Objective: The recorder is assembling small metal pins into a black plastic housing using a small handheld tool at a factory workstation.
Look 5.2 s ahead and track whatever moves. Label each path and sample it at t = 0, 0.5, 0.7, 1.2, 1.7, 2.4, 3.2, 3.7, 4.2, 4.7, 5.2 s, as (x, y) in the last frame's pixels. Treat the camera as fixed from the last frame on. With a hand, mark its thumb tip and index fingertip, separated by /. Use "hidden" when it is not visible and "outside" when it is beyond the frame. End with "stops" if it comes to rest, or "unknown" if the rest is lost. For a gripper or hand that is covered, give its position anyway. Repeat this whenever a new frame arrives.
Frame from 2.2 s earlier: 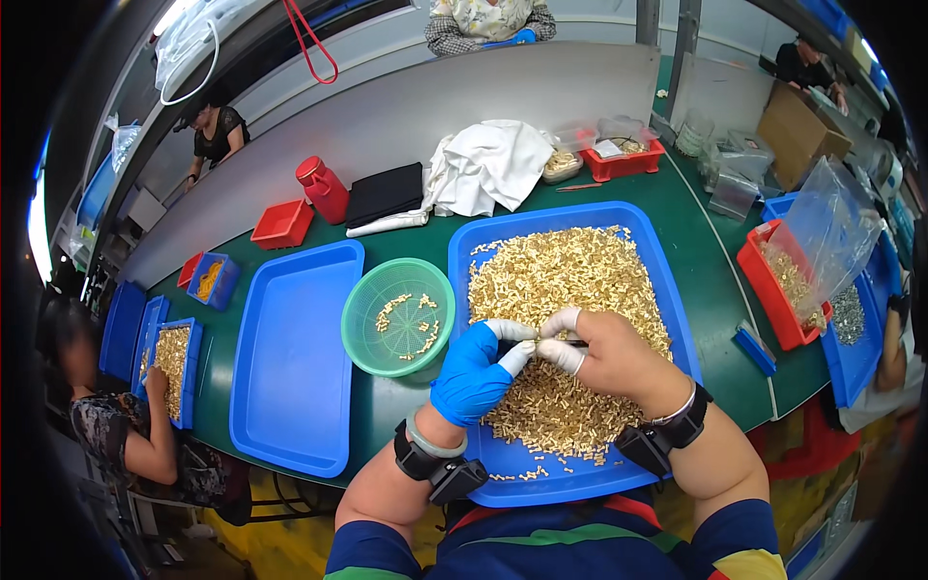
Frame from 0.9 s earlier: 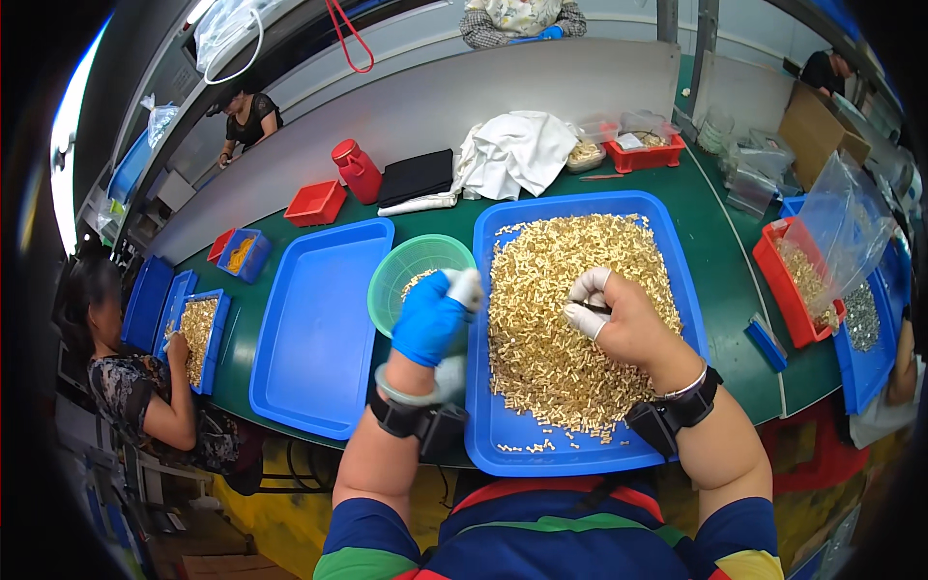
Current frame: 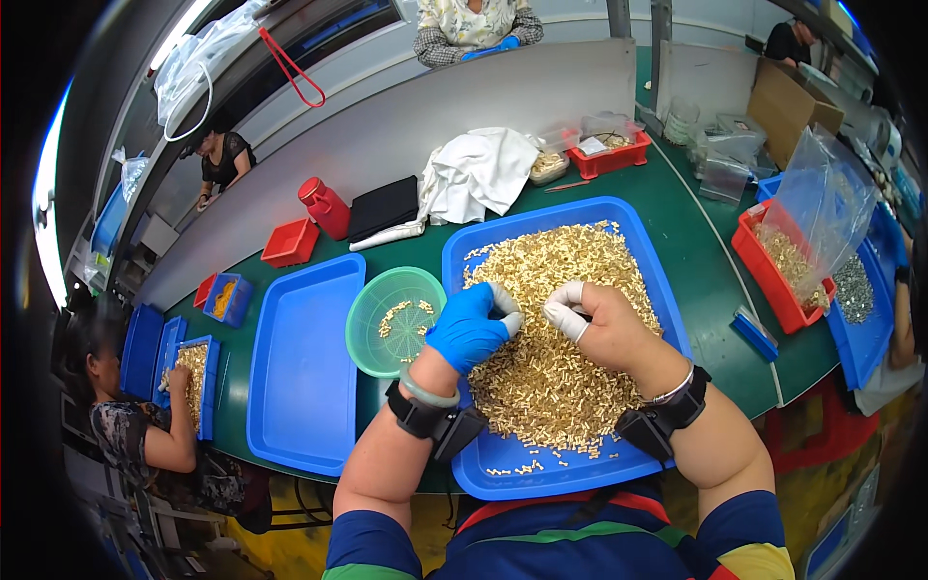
thin dark metal hand tool: (580, 313) (561, 330) (561, 331) hidden hidden hidden hidden (553, 334) (560, 331) (566, 327) (557, 323)
left hand: (521, 324)/(516, 313) (507, 335)/(508, 321) (510, 335)/(510, 321) (518, 347)/(513, 324) (516, 345)/(511, 321) (516, 341)/(516, 324) (515, 341)/(515, 327) (517, 340)/(517, 326) (515, 338)/(519, 323) (504, 332)/(512, 314) (512, 340)/(516, 318)
right hand: (548, 321)/(550, 316) (537, 336)/(541, 328) (539, 339)/(540, 329) (541, 344)/(545, 337) (538, 338)/(541, 327) (544, 334)/(549, 333) (545, 342)/(545, 330) (537, 342)/(538, 330) (540, 341)/(546, 330) (543, 336)/(545, 326) (540, 335)/(541, 321)

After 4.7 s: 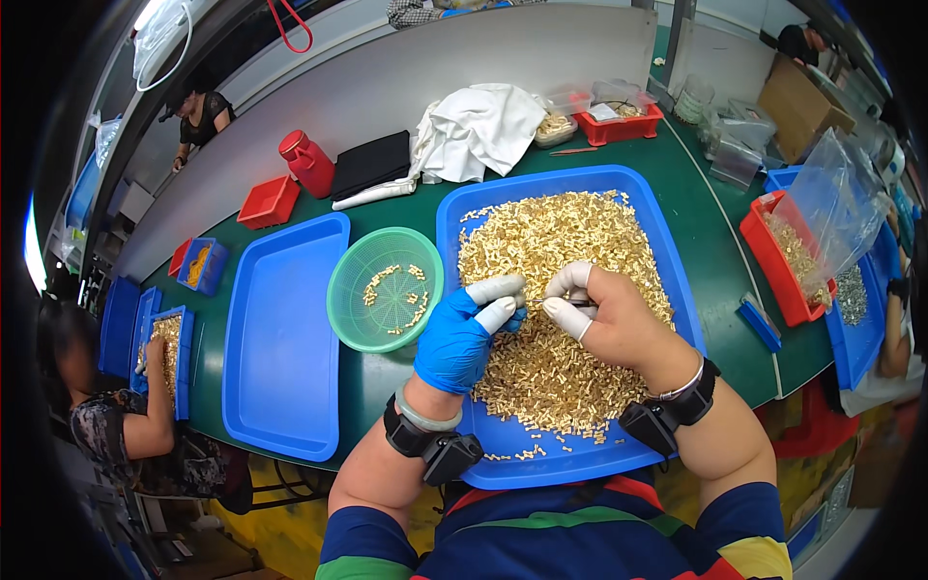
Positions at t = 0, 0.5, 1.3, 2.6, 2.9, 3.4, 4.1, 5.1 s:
thin dark metal hand tool: (579, 303) (568, 298) hidden (562, 309) (563, 310) (564, 312) hidden (595, 281)
small brass part: (521, 297) (527, 304) (530, 308) (534, 309) (534, 311) (536, 311) (530, 302) hidden
left hand: (509, 306)/(516, 286) (516, 315)/(522, 289) (521, 310)/(518, 280) (528, 316)/(527, 307) (526, 317)/(525, 308) (527, 315)/(528, 307) (522, 302)/(520, 332) (534, 301)/(529, 289)
right hand: (553, 311)/(555, 301) (550, 310)/(552, 295) (552, 312)/(556, 308) (541, 316)/(545, 310) (551, 322)/(555, 311) (545, 321)/(551, 308) (543, 333)/(547, 317) (565, 285)/(570, 283)

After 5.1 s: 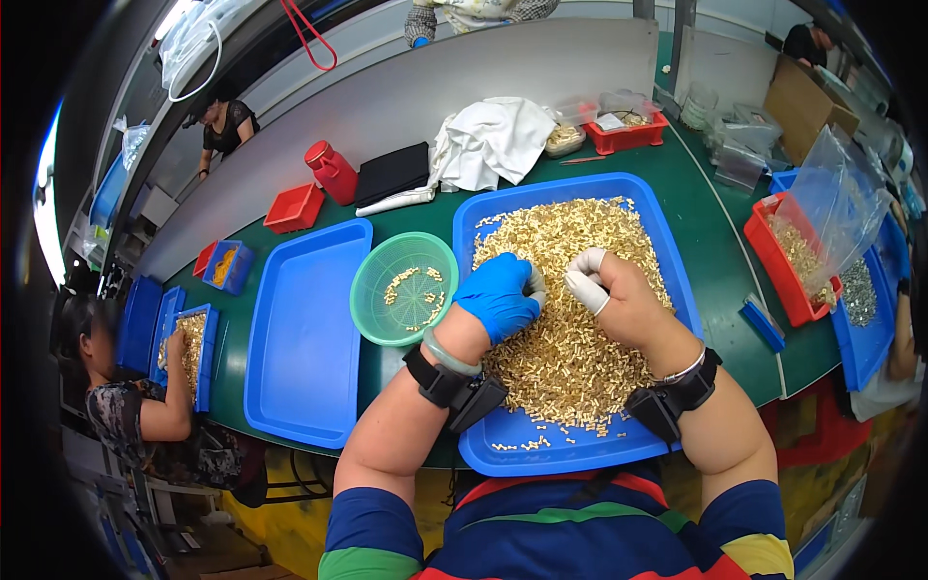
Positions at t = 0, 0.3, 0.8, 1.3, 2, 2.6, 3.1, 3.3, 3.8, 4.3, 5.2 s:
thin dark metal hand tool: (596, 280) (588, 288) (582, 297) (571, 303) (567, 307) (564, 308) hidden hidden hidden (578, 304) (571, 304)
left hand: (542, 301)/(537, 290) (540, 299)/(538, 293) (528, 313)/(528, 300) (529, 311)/(529, 291) (532, 321)/(531, 294) (529, 319)/(528, 292) (530, 310)/(529, 301) (530, 303)/(531, 296) (530, 311)/(532, 293) stops
right hand: (568, 284)/(573, 282) (564, 292)/(565, 289) (559, 302)/(556, 293) (552, 314)/(554, 300) (552, 317)/(558, 312) (555, 310)/(560, 307) (556, 306)/(561, 303) (556, 304)/(561, 304) (560, 304)/(562, 304) (555, 309)/(554, 298) (553, 314)/(559, 305)

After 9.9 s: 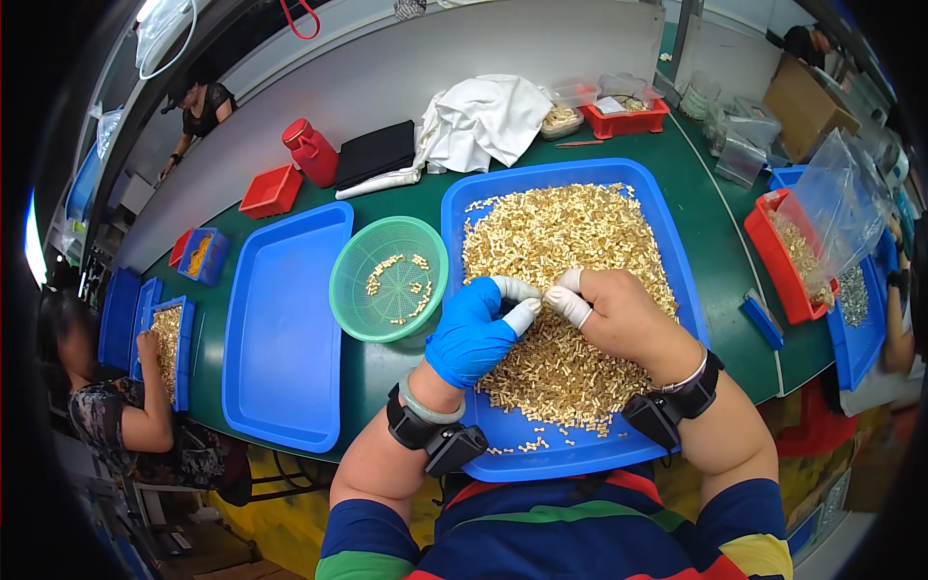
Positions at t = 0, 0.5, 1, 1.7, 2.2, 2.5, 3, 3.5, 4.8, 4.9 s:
thin dark metal hand tool: (575, 301) (572, 302) (584, 293) (589, 289) (570, 298) hidden hidden hidden (565, 297) (572, 298)
left hand: (534, 304)/(533, 296) (534, 303)/(532, 296) (436, 262)/(432, 272) (528, 309)/(529, 295) (521, 304)/(524, 283) (526, 312)/(526, 287) (524, 302)/(522, 280) (527, 307)/(526, 298) (529, 304)/(532, 289) (528, 304)/(531, 289)

